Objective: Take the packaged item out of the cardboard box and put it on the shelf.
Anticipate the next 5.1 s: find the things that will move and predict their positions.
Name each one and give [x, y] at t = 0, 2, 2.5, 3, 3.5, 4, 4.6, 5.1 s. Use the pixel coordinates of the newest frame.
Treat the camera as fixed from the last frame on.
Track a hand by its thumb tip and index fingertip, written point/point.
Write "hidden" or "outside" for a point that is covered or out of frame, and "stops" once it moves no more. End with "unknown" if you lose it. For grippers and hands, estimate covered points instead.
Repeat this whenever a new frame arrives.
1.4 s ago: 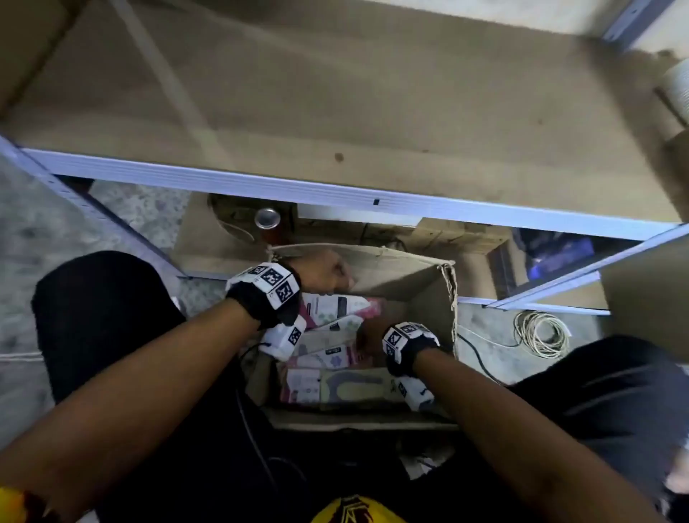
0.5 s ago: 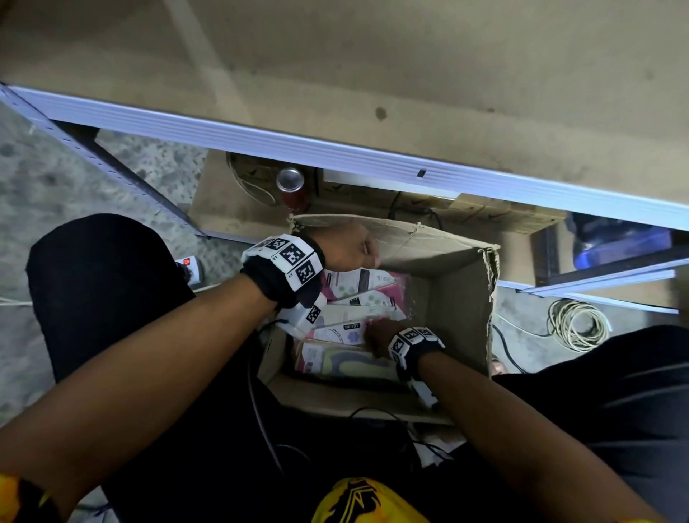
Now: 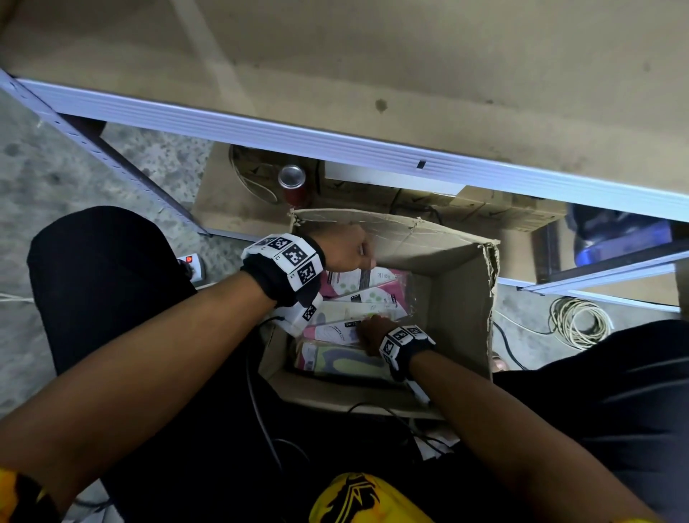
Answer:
cream sock packet with green ENE label: [342, 321] [364, 317] [359, 320] [360, 326] [372, 293] [423, 170] [324, 2] outside
sock packet bunch with green and grey foot picture: [344, 361] [374, 372] [381, 369] [386, 361] [407, 340] [516, 258] [498, 64] outside
left hand: [375, 262]/[371, 263] [355, 331]/[354, 325] [337, 329]/[336, 320] [344, 314]/[360, 303] [365, 272]/[379, 269] [378, 113]/[398, 104] [284, 15]/outside outside
right hand: [371, 346]/[363, 335] [394, 352]/[389, 346] [393, 341]/[391, 341] [407, 335]/[395, 329] [439, 306]/[430, 304] [578, 221]/[581, 208] [540, 74]/[554, 63] outside

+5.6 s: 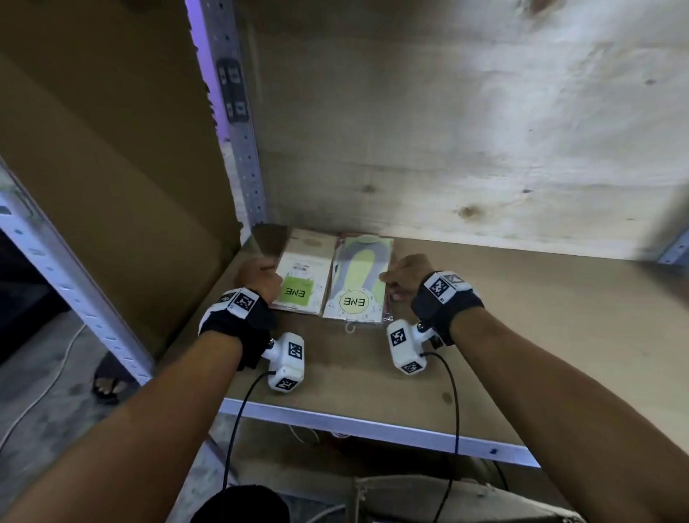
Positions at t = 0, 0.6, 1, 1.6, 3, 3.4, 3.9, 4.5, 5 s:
cream sock packet with green ENE label: [305, 272] [321, 325] stops
sock packet bunch with green and grey foot picture: [358, 279] [371, 324] stops
left hand: [275, 278]/[278, 268] [341, 280]/[336, 276] [476, 441]/[466, 455] outside outside outside outside outside outside
right hand: [378, 279]/[387, 283] [456, 322]/[453, 323] [570, 489]/[565, 488] outside outside outside outside outside outside/[501, 519]

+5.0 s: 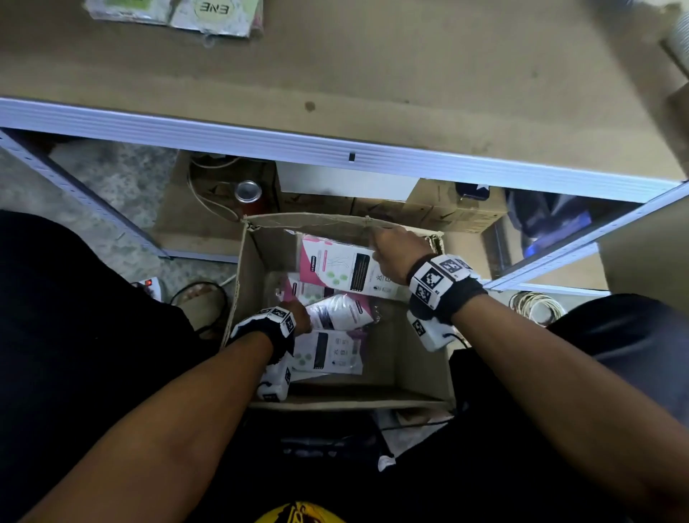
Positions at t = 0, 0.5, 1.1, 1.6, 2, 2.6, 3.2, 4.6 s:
pink and white sock packet bunch: [347, 267] [337, 266] [335, 272] [332, 264] [336, 262] [336, 258] [339, 259] [447, 220]
purple and white sock packet bunch: [323, 352] [323, 352] [323, 352] [323, 352] [326, 345] [330, 336] [336, 338] [340, 264]
left hand: [310, 323]/[304, 318] [306, 334]/[304, 318] [303, 349]/[303, 328] [301, 348]/[302, 340] unknown
right hand: [379, 251]/[374, 240] [372, 253]/[363, 238] [368, 260]/[363, 250] [362, 250]/[357, 240] [365, 247]/[360, 238] [368, 242]/[361, 237] [373, 238]/[363, 235] [473, 203]/[470, 191]

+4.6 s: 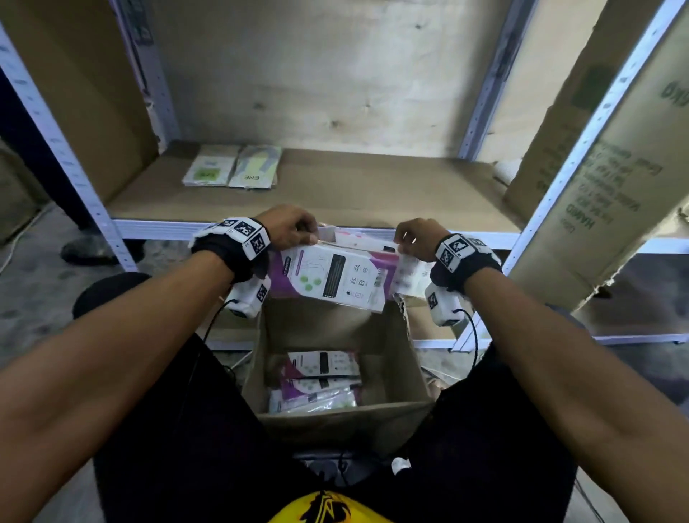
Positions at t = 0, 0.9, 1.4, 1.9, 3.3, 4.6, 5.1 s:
pink and white sock packet bunch: [390, 257] [341, 160] [283, 150] [254, 161] [259, 162] hidden hidden
purple and white sock packet bunch: [332, 275] [283, 148] [224, 139] [211, 155] [215, 159] hidden hidden
cream ENE sock packet bunch: [318, 402] [318, 402] [318, 402] [318, 402] [318, 402] [318, 402] [319, 381]
left hand: [317, 238]/[315, 239] [255, 163]/[262, 164] [209, 167]/[200, 164] [193, 173]/[177, 166] [320, 265]/[318, 274] [311, 344]/[313, 348] [310, 345]/[313, 350]
right hand: [402, 246]/[400, 243] [363, 165]/[360, 168] [300, 153]/[301, 160] [268, 164]/[271, 170] [357, 272]/[357, 273] [332, 390]/[328, 383] unknown

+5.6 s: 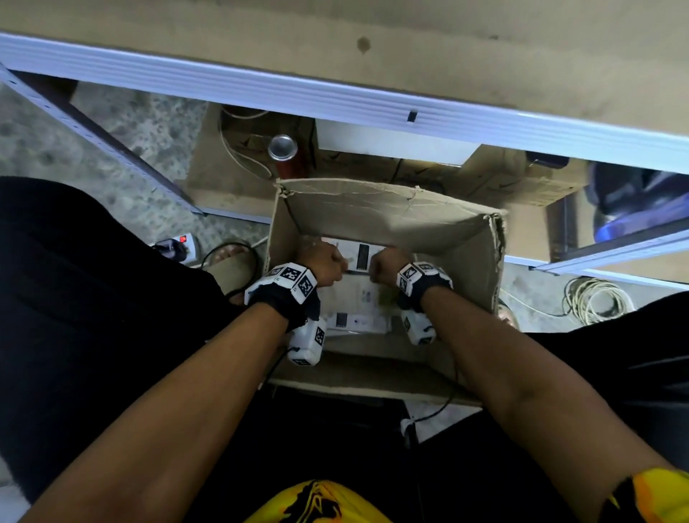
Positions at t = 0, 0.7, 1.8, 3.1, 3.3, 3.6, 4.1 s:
cream ENE sock packet bunch: [355, 294] [353, 280] [363, 290] [392, 246] [395, 245] [391, 248] [387, 261]
purple and white sock packet bunch: [353, 322] [353, 322] [353, 322] [363, 287] [363, 290] [362, 302] [353, 276]
left hand: [339, 263]/[341, 270] [339, 262]/[348, 270] [339, 273]/[339, 278] [337, 263]/[334, 251] [332, 262]/[331, 251] [327, 277]/[328, 265] [322, 314]/[327, 307]
right hand: [374, 275]/[373, 274] [382, 269]/[377, 262] [385, 274]/[370, 262] [429, 267]/[425, 241] [429, 271]/[429, 231] [419, 280]/[429, 228] [427, 271]/[424, 240]

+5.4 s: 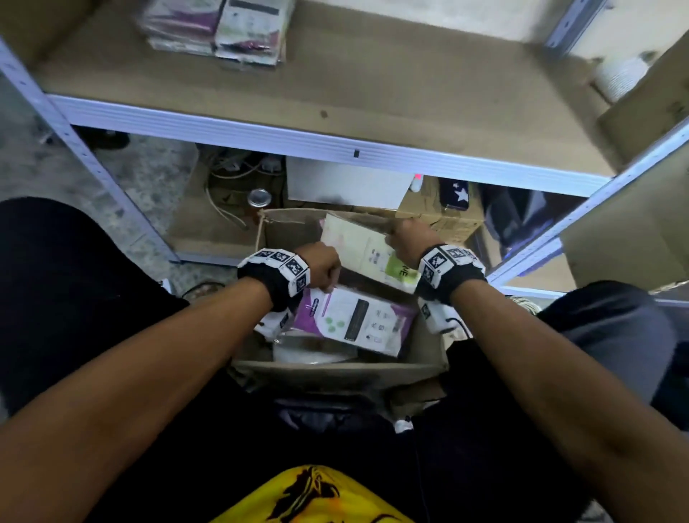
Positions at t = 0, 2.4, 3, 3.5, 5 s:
cream ENE sock packet bunch: [369, 253] outside outside outside hidden
purple and white sock packet bunch: [353, 320] outside outside outside hidden
left hand: [328, 288]/[331, 286] outside outside [273, 46]/[253, 34] [307, 277]/[300, 283]
right hand: [391, 236]/[391, 236] outside/[284, 22] [299, 12]/[288, 5] [365, 75]/[374, 66] [329, 329]/[318, 315]

